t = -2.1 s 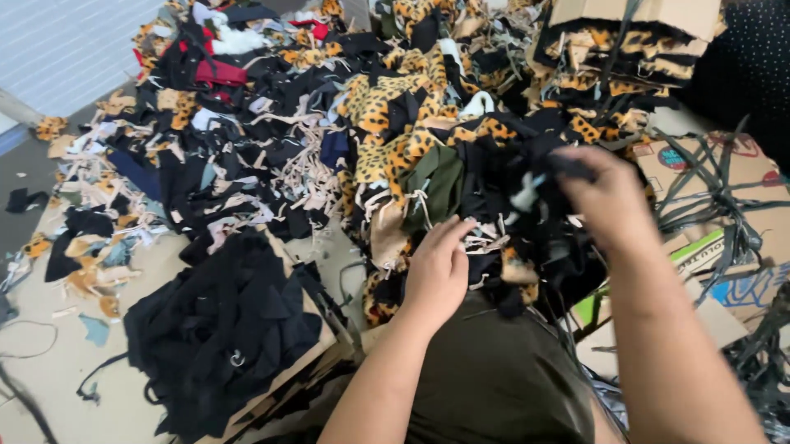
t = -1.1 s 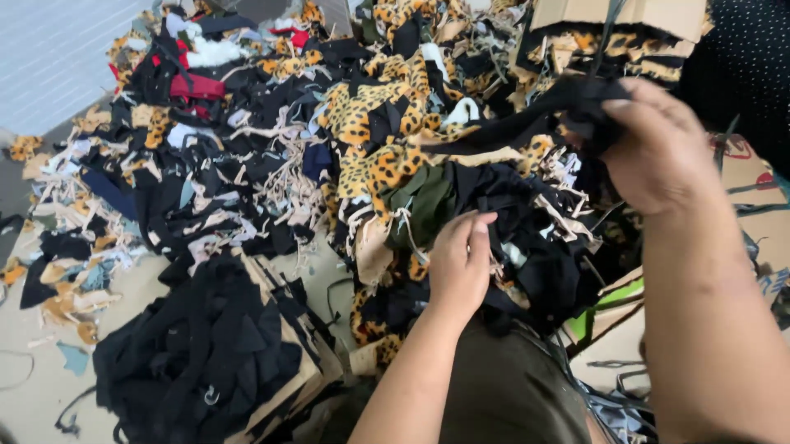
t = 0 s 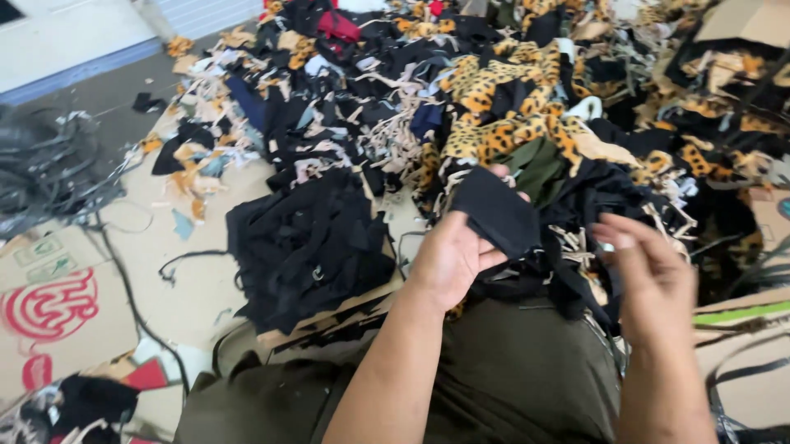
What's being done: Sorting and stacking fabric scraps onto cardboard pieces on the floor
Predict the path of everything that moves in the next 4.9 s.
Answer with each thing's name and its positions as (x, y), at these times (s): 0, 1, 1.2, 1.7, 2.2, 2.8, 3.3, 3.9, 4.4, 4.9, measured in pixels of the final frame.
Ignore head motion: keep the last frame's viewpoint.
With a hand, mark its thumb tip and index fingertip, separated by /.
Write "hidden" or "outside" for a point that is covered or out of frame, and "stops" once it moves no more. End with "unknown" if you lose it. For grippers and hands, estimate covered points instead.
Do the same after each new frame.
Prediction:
black fabric strip: (496, 210) (355, 267) (374, 268) (232, 239) (310, 275) (309, 272) (324, 262) stops
Bonita printed cardboard piece: (741, 317) (741, 317) (741, 317) (741, 317) (741, 317) (741, 317) (741, 317) (741, 317) outside outside
plain brown cardboard piece: hidden hidden hidden hidden hidden hidden hidden hidden (718, 306) (684, 160)
left hand: (468, 195)/(502, 173) (242, 276)/(270, 266) (240, 272)/(273, 269) (150, 336)/(221, 307) (219, 291)/(221, 270) (280, 250)/(270, 219) (303, 245)/(284, 211) (658, 351)/(695, 338) (719, 310)/(713, 311) (619, 205)/(627, 200)
right hand: (619, 234)/(609, 219) (394, 252)/(376, 239) (353, 213)/(354, 236) (210, 207)/(234, 240) (356, 243)/(352, 230) (300, 245)/(281, 208) (309, 242)/(305, 202) (726, 335)/(740, 300) outside outside

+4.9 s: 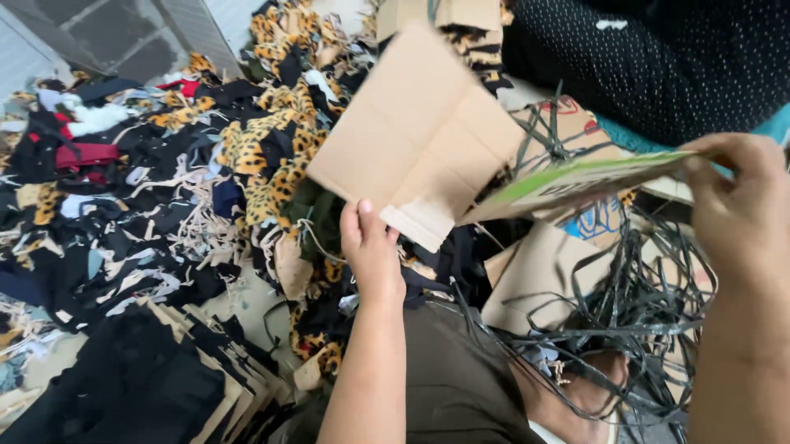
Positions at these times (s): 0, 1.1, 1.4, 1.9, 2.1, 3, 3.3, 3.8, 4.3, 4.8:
Bonita printed cardboard piece: (580, 183) (408, 255) (323, 341) (142, 394) (131, 404) (115, 412) stops
plain brown cardboard piece: (413, 136) hidden hidden hidden hidden (588, 281) stops
bunch of mixed black and leopard scraps: hidden hidden hidden hidden hidden hidden (338, 230) (367, 211) (361, 213) (348, 200)
left hand: (364, 206)/(373, 196) (360, 330)/(353, 304) outside/(193, 416) outside outside (91, 435)/(38, 410) (277, 329)/(271, 290) (350, 252)/(329, 234) (351, 233)/(327, 218) (309, 219)/(275, 226)
right hand: (697, 163)/(686, 153) (517, 282)/(499, 282) (365, 320)/(359, 298) (160, 351)/(158, 313) (145, 350)/(123, 300) (105, 415)/(75, 378) (325, 254)/(311, 229) (400, 253)/(392, 225) (397, 225)/(394, 188) (365, 181)/(378, 150)

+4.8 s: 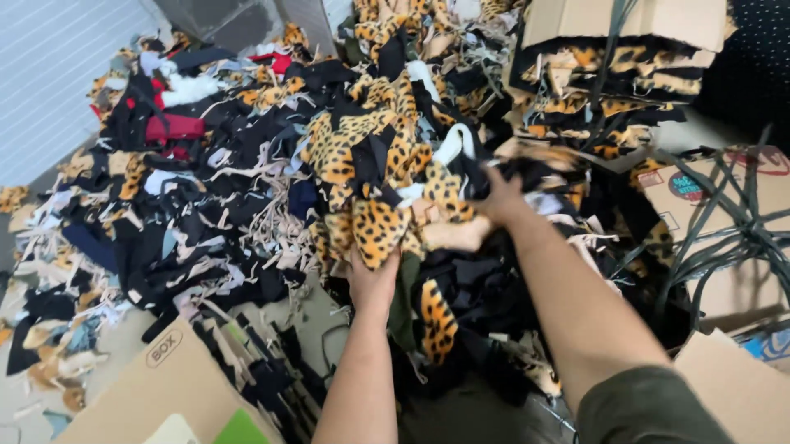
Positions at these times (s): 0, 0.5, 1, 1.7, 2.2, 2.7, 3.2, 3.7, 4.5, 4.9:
bunch of mixed black and leopard scraps: (438, 222) (484, 168) (457, 238) (505, 208) hidden hidden hidden hidden hidden hidden
bunch of leopard print fabric scraps: (364, 136) (364, 136) (364, 136) (362, 139) (417, 93) (492, 172) (450, 157) (450, 157) hidden hidden
handful of black and leopard scraps: hidden hidden hidden hidden hidden (378, 145) (382, 138) (389, 82) (482, 194) (482, 194)
left hand: (398, 246)/(356, 242) (450, 233)/(414, 204) (415, 292)/(394, 292) (360, 189)/(312, 185) (421, 159)/(391, 136) (444, 233)/(424, 213) (416, 296)/(398, 281) (427, 317)/(407, 287) (470, 373)/(432, 331) (497, 356)/(497, 310)
right hand: (462, 203)/(483, 168) (527, 187)/(535, 135) (469, 280)/(473, 237) (369, 193)/(392, 135) (433, 161)/(440, 127) (506, 212)/(546, 171) (366, 206)/(358, 147) (394, 137)/(411, 94) (521, 339)/(504, 275) (520, 262)/(526, 213)

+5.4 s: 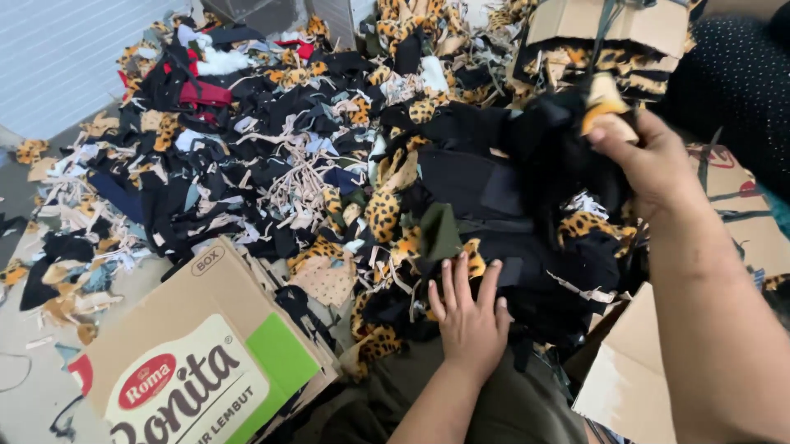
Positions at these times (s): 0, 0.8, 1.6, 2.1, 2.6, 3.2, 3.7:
Bonita printed cardboard piece: (195, 355) (195, 355) (195, 355) (195, 355) (195, 355) (240, 347) (260, 326)
wide black fabric piece: (555, 148) (541, 166) (544, 209) (167, 367) (153, 342) (106, 374) (150, 347)
layered stack of fabric and cardboard: (296, 327) (296, 327) (296, 327) (296, 327) (296, 327) (296, 327) (219, 373)
left hand: (501, 303)/(497, 264) (491, 271)/(487, 244) (441, 306)/(512, 285) (101, 391)/(78, 356) (69, 377)/(35, 363) (181, 427)/(185, 409) (223, 416)/(236, 414)
right hand: (583, 132)/(603, 116) (543, 154)/(540, 140) (559, 131)/(560, 130) (177, 289)/(175, 271) (204, 264)/(198, 244) (122, 406)/(100, 361) (163, 381)/(155, 337)

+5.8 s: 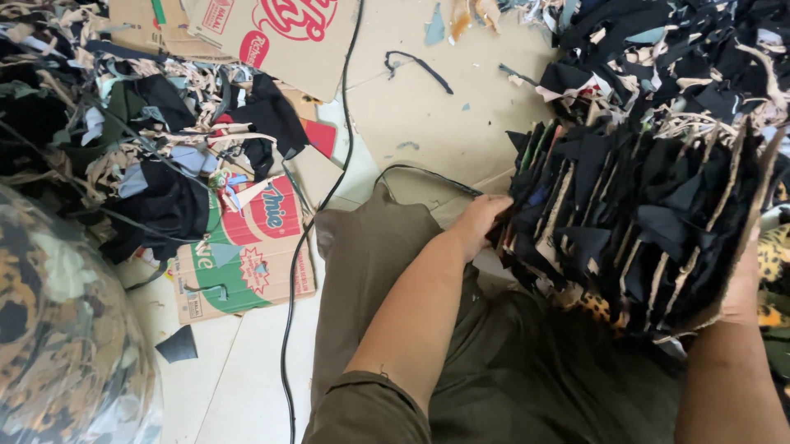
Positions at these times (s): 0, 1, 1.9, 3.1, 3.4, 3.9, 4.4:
Bonita printed cardboard piece: (734, 241) (728, 244) (713, 240) (632, 206) (620, 202) (643, 206) (672, 223)
wide black fabric piece: (768, 179) (764, 185) (750, 171) (688, 165) (667, 151) (682, 160) (726, 168)
layered stack of fabric and cardboard: (630, 228) (626, 234) (618, 226) (580, 201) (601, 215) (606, 221) (599, 230)
left hand: (517, 204)/(506, 201) (536, 224)/(485, 202) (557, 233)/(493, 206) (528, 186)/(523, 161) (597, 184)/(526, 151) (608, 184)/(551, 156) (655, 209)/(616, 172)
right hand: outside (752, 230)/(757, 205) (739, 223)/(743, 190) (656, 181)/(668, 148) (606, 175)/(642, 125) (688, 227)/(685, 242) (753, 249)/(714, 236)

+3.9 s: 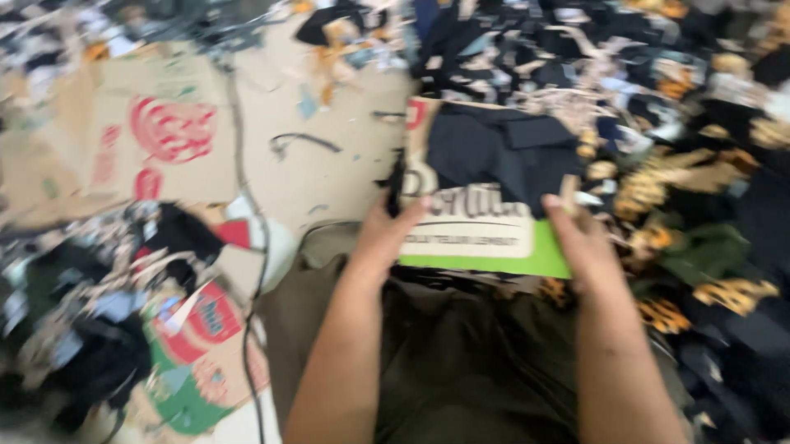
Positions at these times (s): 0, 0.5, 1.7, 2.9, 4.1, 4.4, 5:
Bonita printed cardboard piece: (488, 197) (518, 205) outside outside hidden hidden hidden
wide black fabric piece: (500, 150) (525, 146) outside hidden hidden hidden hidden
layered stack of fabric and cardboard: (481, 216) (467, 227) (472, 206) (472, 206) (477, 221) (487, 218) (496, 214)
left hand: (434, 198)/(403, 186) (474, 204)/(448, 182) outside (377, 245)/(375, 227) (401, 233)/(407, 242) (422, 238)/(428, 231) (436, 244)/(431, 226)
right hand: (536, 197)/(556, 205) (580, 199)/(569, 194) outside (553, 252)/(565, 214) (538, 207)/(539, 178) (546, 206)/(542, 181) (543, 201)/(538, 181)

